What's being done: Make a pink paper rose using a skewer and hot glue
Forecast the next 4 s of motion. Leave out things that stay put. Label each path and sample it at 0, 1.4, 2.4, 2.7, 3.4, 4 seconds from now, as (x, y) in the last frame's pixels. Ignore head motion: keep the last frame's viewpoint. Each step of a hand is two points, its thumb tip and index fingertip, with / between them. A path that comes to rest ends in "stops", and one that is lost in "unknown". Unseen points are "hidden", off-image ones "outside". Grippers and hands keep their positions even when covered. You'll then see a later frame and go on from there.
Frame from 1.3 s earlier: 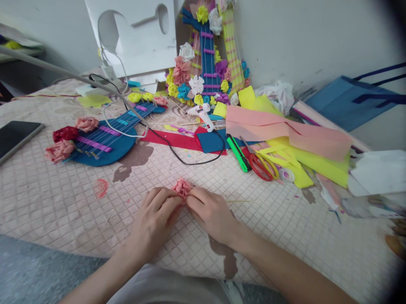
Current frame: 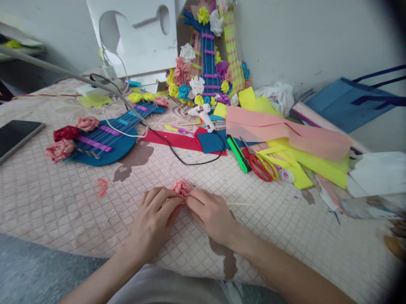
wooden skewer: (230, 203) (242, 182) (231, 164) stops
white hot glue gun: (202, 114) (202, 114) (218, 188) (211, 198) (209, 199) (209, 201)
left hand: (179, 203)/(184, 203) (164, 197)/(170, 198) (167, 198)/(172, 200) stops
right hand: (187, 204)/(188, 210) (219, 137)/(221, 134) (219, 203)/(226, 200) (214, 211)/(221, 209) (213, 211)/(219, 210) (213, 212)/(217, 209)

